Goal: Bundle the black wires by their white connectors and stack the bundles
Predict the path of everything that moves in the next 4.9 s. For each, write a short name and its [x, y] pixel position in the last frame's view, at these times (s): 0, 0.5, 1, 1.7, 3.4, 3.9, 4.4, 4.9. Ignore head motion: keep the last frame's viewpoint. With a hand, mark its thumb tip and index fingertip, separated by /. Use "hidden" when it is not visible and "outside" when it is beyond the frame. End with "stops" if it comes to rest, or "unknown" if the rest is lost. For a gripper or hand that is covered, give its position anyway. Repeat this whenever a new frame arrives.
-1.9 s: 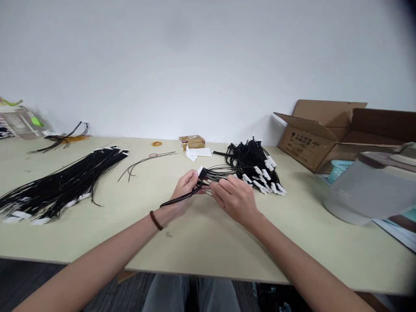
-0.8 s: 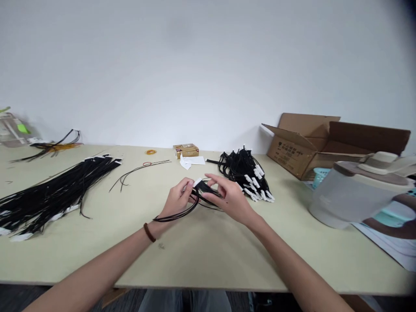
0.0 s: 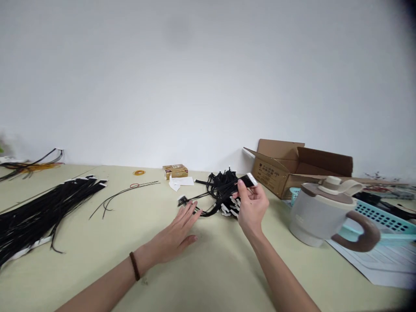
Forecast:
black wire bundle with white connectors: [222, 192] [230, 185] [230, 179] [226, 185] hidden hidden hidden hidden
black wire bundle with white connectors: hidden hidden hidden hidden [28, 165] [149, 249] [193, 254] [191, 265]
left hand: [195, 236]/[204, 211] [191, 229]/[199, 211] [191, 231]/[200, 215] [190, 232]/[199, 216] [33, 127]/[40, 134] [167, 194]/[163, 209] [196, 213]/[198, 218] [191, 209]/[194, 212]
right hand: [240, 180]/[243, 184] [241, 184]/[239, 182] [250, 178]/[253, 181] [234, 192]/[237, 196] [209, 205]/[203, 204] [200, 205]/[195, 201] [197, 206]/[200, 213] [191, 217]/[190, 220]

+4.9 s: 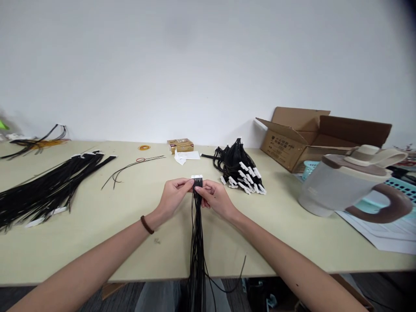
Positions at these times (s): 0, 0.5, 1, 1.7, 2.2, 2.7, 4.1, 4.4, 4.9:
black wire bundle with white connectors: [197, 230] [196, 231] [197, 234] [198, 233] [198, 233] [204, 232] [148, 198] [150, 197] [187, 221]
left hand: [196, 181]/[199, 184] [194, 183]/[195, 187] [197, 188]/[197, 191] [200, 191]/[198, 189] [201, 187]/[200, 185] [199, 189]/[200, 188] [146, 155]/[144, 165] [146, 158]/[144, 170] [190, 174]/[190, 194]
right hand: [196, 188]/[195, 191] [197, 187]/[196, 192] [201, 185]/[199, 192] [201, 188]/[202, 193] [202, 187]/[201, 188] [199, 188]/[202, 184] [220, 165]/[209, 179] [219, 167]/[218, 169] [207, 176]/[203, 181]

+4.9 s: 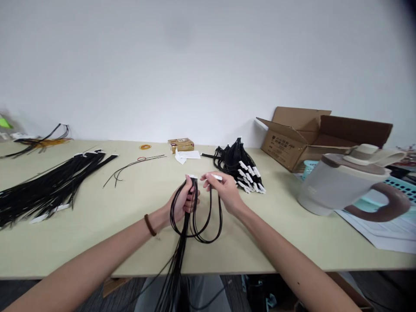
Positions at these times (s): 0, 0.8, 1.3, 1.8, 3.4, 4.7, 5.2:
black wire bundle with white connectors: [187, 218] [190, 215] [190, 217] [198, 219] [195, 211] [199, 208] [198, 208]
left hand: [191, 173]/[191, 192] [182, 165]/[197, 170] [200, 185]/[201, 197] [201, 187]/[199, 197] [198, 188]/[201, 193] [196, 186]/[194, 183] [193, 182]/[193, 181]
right hand: [207, 174]/[203, 179] [204, 179]/[204, 182] [196, 187]/[197, 188] [200, 184]/[193, 185] [218, 168]/[217, 172] [201, 192]/[196, 191] [203, 186]/[197, 185]

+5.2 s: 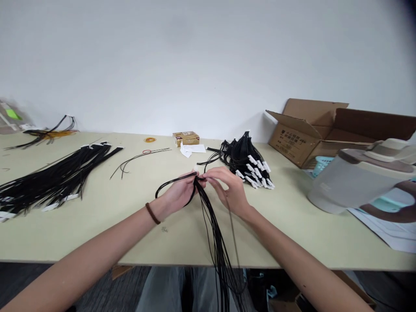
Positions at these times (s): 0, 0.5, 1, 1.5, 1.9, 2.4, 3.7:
right hand: [211, 179]/[205, 178] [261, 151]/[256, 146] [213, 180]/[212, 180] [212, 181]/[211, 181] [213, 181]/[210, 180] [219, 175]/[214, 176] [211, 179]/[212, 181]

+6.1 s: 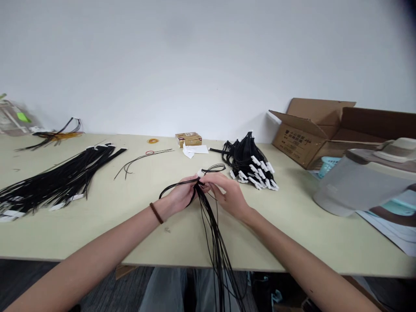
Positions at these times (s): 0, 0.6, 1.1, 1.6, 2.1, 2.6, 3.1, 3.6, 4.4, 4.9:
left hand: [202, 176]/[202, 178] [198, 175]/[200, 177] [199, 174]/[202, 177] [200, 172]/[202, 176] [202, 172]/[202, 178] [208, 178]/[206, 186] [207, 178]/[208, 185] [205, 176]/[206, 180] [203, 181]/[203, 179] [205, 181]/[206, 181]
right hand: [210, 183]/[202, 184] [236, 163]/[231, 162] [216, 179]/[218, 184] [213, 182]/[216, 189] [215, 180]/[214, 187] [212, 183]/[211, 188] [212, 183]/[211, 190] [211, 181]/[207, 178] [208, 189]/[201, 188] [208, 188]/[202, 188]

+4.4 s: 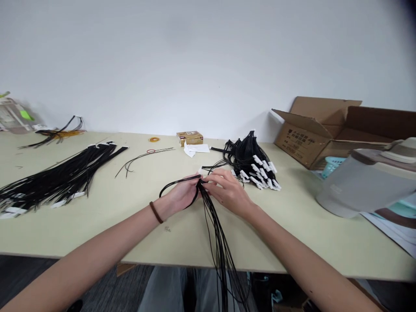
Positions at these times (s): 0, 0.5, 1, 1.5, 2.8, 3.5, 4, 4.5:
left hand: [204, 179]/[204, 177] [207, 180]/[208, 179] [207, 179]/[207, 178] [202, 176]/[203, 175] [199, 174]/[202, 174] [198, 172]/[199, 172] [204, 173]/[210, 177] [205, 172]/[208, 177]
right hand: [209, 187]/[202, 187] [209, 187]/[203, 187] [208, 186]/[204, 186] [219, 175]/[214, 173] [219, 177]/[217, 179] [219, 178]/[218, 181] stops

